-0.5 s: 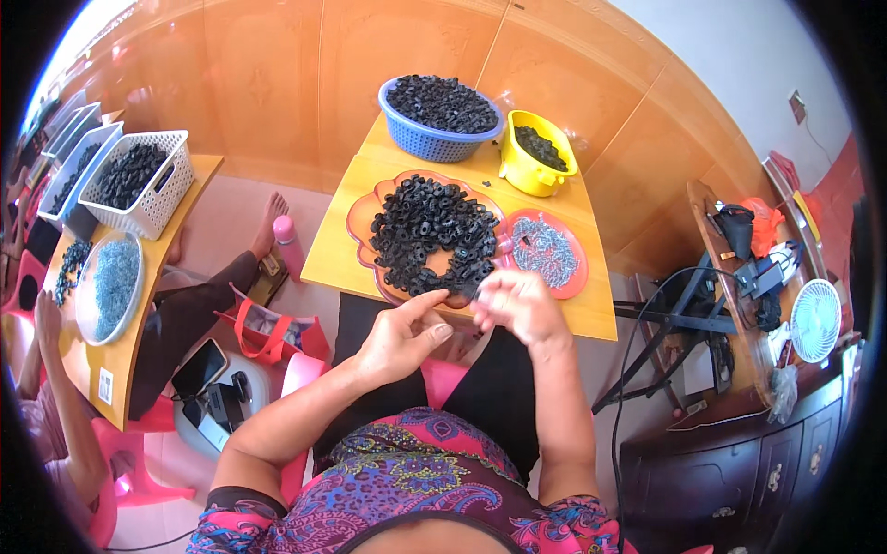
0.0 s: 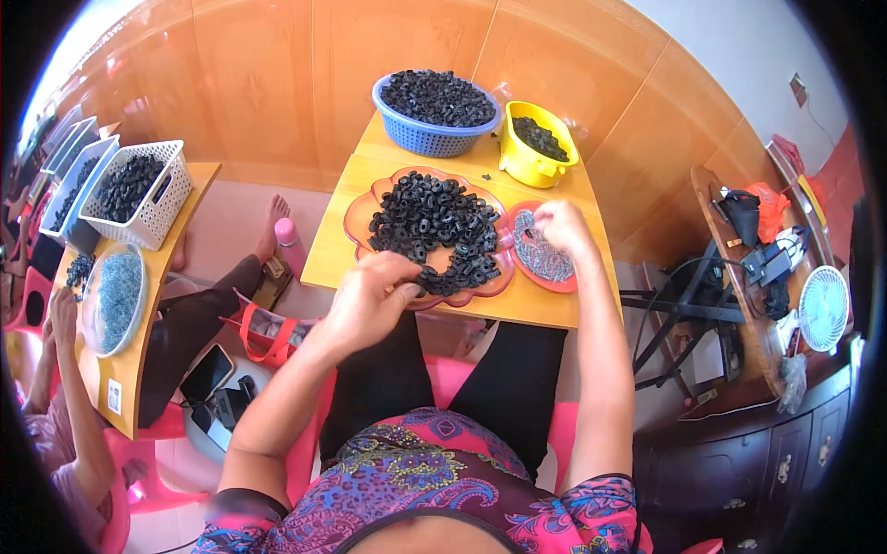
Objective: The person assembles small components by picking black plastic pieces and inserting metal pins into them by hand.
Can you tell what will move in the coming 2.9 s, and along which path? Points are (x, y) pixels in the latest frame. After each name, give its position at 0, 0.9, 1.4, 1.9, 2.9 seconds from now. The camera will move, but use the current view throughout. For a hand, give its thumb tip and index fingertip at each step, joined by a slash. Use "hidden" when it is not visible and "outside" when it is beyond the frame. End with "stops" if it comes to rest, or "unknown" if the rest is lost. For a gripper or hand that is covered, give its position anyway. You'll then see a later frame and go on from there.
black plastic ring piece: hidden hidden (425, 289) (435, 312) (451, 339)
small metal pin: hidden hidden (550, 233) (441, 309) hidden
left hand: (414, 291)/(418, 275) (428, 272)/(439, 271) (420, 285)/(429, 283) (424, 307)/(435, 304) (444, 334)/(456, 338)
right hand: (538, 223)/(535, 219) (539, 248)/(529, 237) (549, 236)/(548, 238) (454, 311)/(449, 307) (458, 285)/(455, 283)

